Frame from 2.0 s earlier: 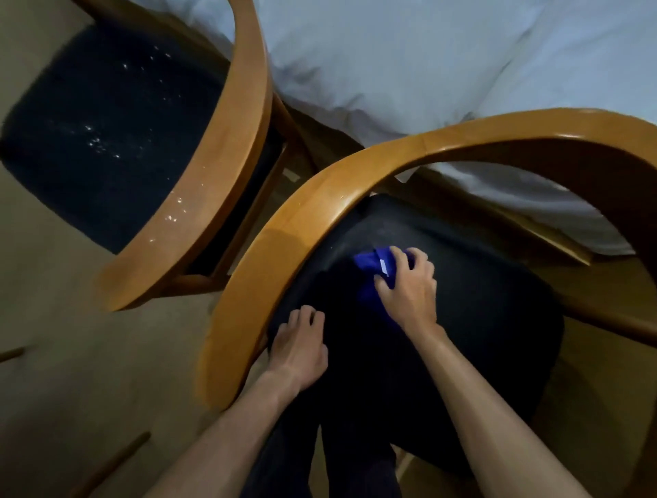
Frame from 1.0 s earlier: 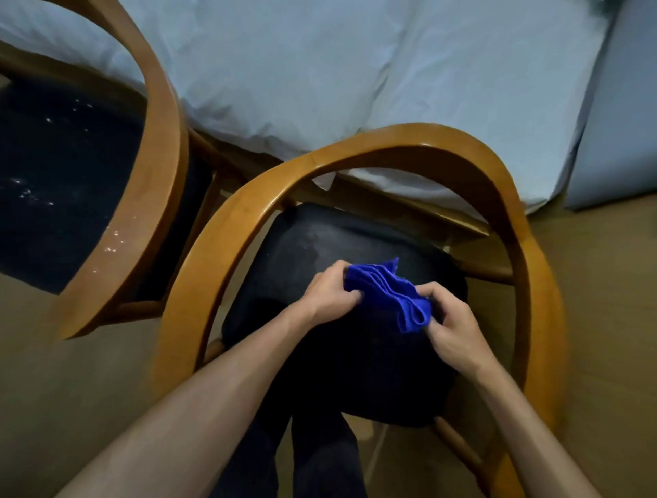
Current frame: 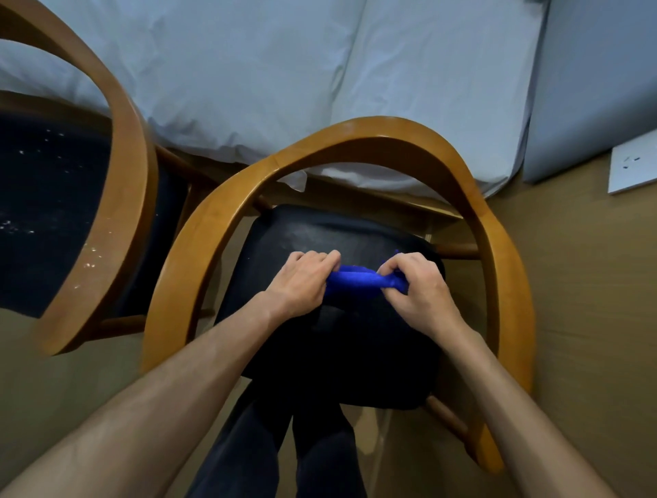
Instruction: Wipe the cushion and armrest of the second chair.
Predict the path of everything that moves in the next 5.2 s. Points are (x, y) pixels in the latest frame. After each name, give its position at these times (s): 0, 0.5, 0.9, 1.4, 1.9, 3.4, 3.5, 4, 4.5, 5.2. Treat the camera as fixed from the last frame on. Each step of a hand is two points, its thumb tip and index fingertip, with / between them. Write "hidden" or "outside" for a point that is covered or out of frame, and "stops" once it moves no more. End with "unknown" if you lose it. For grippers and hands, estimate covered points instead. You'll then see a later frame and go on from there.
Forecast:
blue cleaning cloth: (361, 279) (346, 289) (342, 278) (328, 293) (332, 291) (263, 227) (262, 238) (294, 348) (223, 357) outside
left hand: (327, 276)/(335, 270) (303, 289)/(316, 270) (289, 308)/(303, 288) (297, 276)/(297, 263) (317, 327)/(330, 299) (276, 225)/(266, 216) (271, 244)/(259, 228) (298, 355)/(299, 328) (234, 370)/(227, 316) outside
right hand: (384, 288)/(381, 277) (379, 298)/(375, 292) (377, 313)/(372, 306) (360, 291)/(355, 274) (345, 304)/(345, 277) (338, 289)/(343, 268) (340, 290)/(344, 269) (327, 327)/(312, 293) (242, 372)/(197, 290) outside

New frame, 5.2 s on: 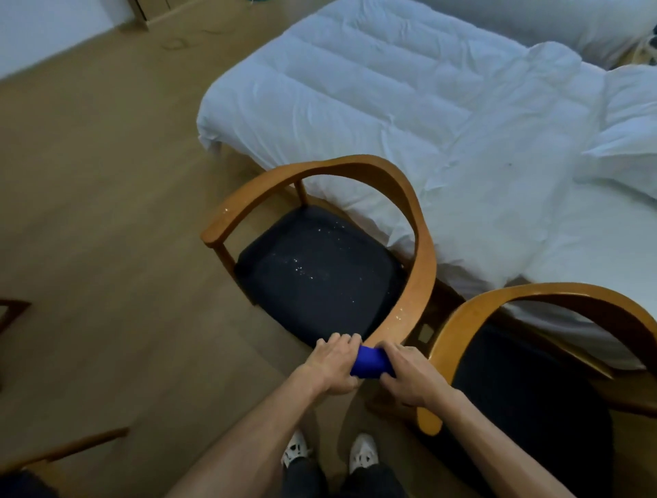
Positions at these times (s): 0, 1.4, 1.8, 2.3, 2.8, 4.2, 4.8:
blue cleaning cloth: (371, 361) (284, 247) (212, 220) (274, 170) (299, 165) (412, 284) (389, 331)
left hand: (358, 375)/(360, 347) (265, 226)/(274, 219) (205, 240)/(198, 228) (233, 220)/(229, 207) (268, 190)/(262, 169) (386, 191)/(401, 165) (418, 272)/(441, 263)
right hand: (376, 369)/(370, 350) (291, 254)/(300, 238) (217, 237)/(214, 215) (273, 181)/(276, 165) (303, 171)/(307, 159) (418, 286)/(435, 279) (385, 330)/(408, 324)

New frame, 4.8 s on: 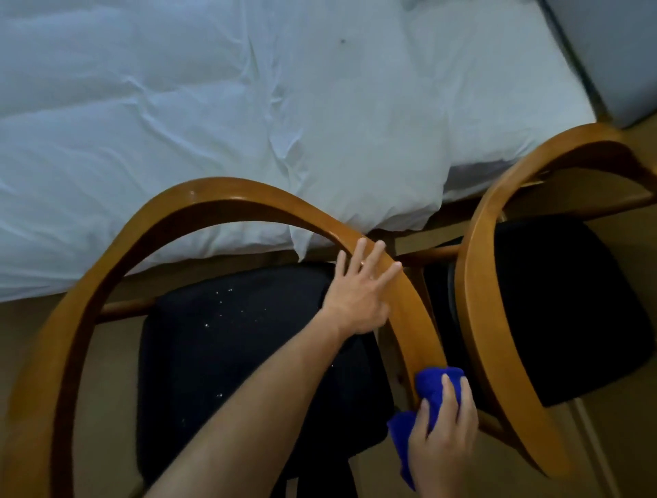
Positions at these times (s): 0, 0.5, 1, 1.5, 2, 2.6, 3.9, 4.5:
blue cleaning cloth: (429, 409) (431, 426) (353, 259) (182, 317) (324, 293) (292, 365) (368, 372) (272, 378)
left hand: (391, 301)/(404, 261) (393, 312)/(404, 275) (256, 340)/(256, 301) (168, 337)/(151, 317) (183, 339)/(161, 313) (195, 338)/(163, 313) (246, 346)/(249, 307) (196, 363)/(201, 326)
right hand: (422, 407)/(441, 378) (415, 423)/(447, 395) (346, 244)/(356, 222) (169, 337)/(166, 309) (328, 301)/(325, 280) (294, 374)/(279, 362) (361, 369)/(376, 353) (273, 378)/(255, 366)

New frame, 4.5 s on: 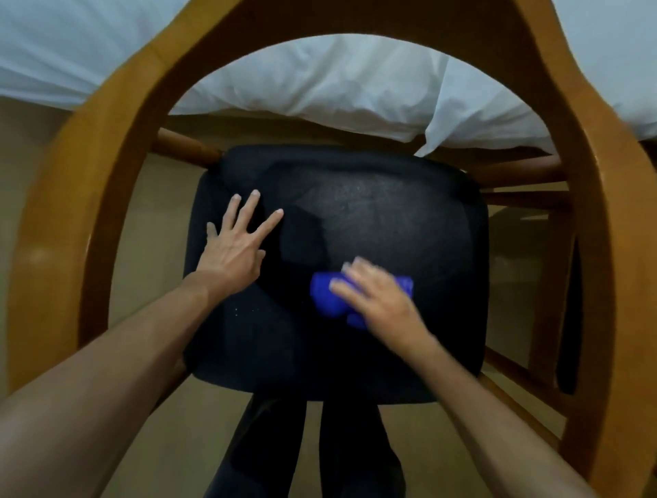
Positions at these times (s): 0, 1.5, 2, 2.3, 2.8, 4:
blue cleaning cloth: (352, 297) (278, 239) (275, 334) (269, 327) (255, 201) (246, 339)
left hand: (261, 249)/(276, 205) (207, 264)/(202, 232) (307, 346)/(266, 316) (287, 335)/(257, 317) (259, 194)/(235, 181) (273, 342)/(253, 328)
right hand: (350, 297)/(337, 276) (281, 254)/(269, 224) (329, 288)/(325, 255) (333, 294)/(323, 254) (336, 295)/(324, 254) (377, 283)/(365, 249)

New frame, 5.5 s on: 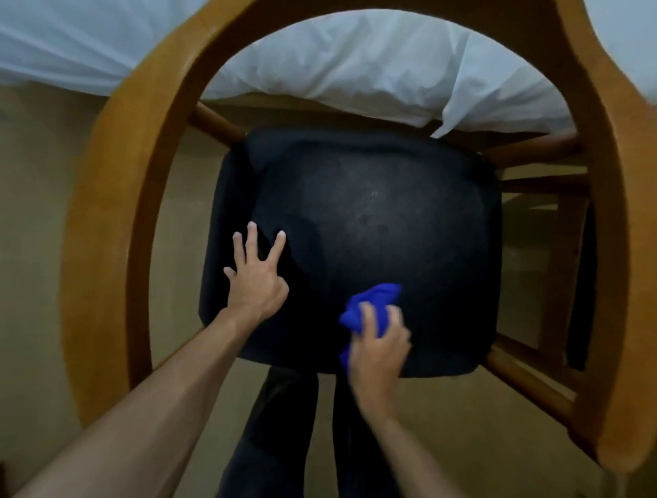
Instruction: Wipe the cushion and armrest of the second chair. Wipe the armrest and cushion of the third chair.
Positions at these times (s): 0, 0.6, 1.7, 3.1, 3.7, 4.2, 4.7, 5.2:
blue cleaning cloth: (370, 316) (463, 340) (270, 149) (441, 274) (322, 358) (461, 394) outside outside
left hand: (269, 278)/(278, 229) (272, 276)/(279, 231) (291, 239)/(261, 188) (275, 320)/(279, 263) (312, 367)/(312, 334) (443, 417)/(445, 376) outside outside
right hand: (364, 324)/(366, 305) (447, 342)/(467, 325) (247, 162)/(249, 145) (433, 285)/(442, 263) (321, 371)/(312, 337) (471, 399)/(428, 322) outside outside

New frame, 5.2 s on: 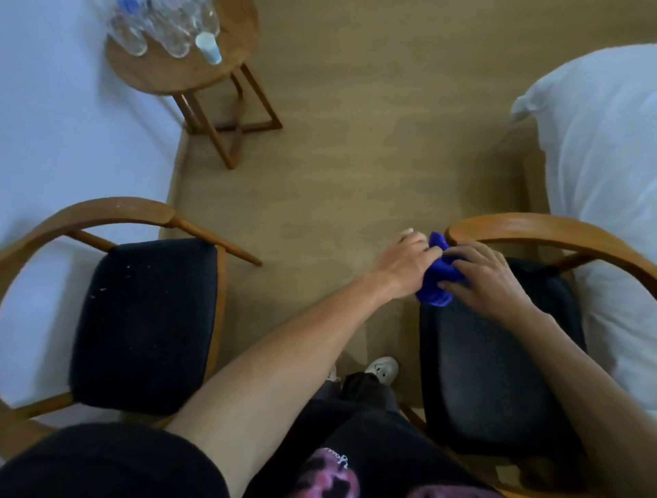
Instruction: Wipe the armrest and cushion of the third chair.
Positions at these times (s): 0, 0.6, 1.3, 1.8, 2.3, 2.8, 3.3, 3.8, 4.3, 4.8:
blue cleaning cloth: (439, 272) (338, 244) (326, 243) (313, 241) (210, 305) (130, 324) (58, 391) (65, 404) (87, 450) (116, 447)
left hand: (421, 261)/(431, 253) (293, 232)/(298, 231) (298, 245)/(302, 249) (286, 243)/(301, 235) (179, 299)/(176, 307) (109, 330)/(122, 320) (77, 403)/(60, 391) (54, 413)/(46, 404) (76, 459)/(75, 462) (118, 487)/(117, 470)
right hand: (445, 288)/(448, 278) (382, 244)/(382, 234) (340, 213)/(351, 217) (315, 241)/(292, 225) (190, 278)/(186, 276) (121, 330)/(100, 315) (35, 374)/(3, 384) (70, 384)/(32, 410) (81, 439)/(53, 471) (144, 436)/(123, 464)

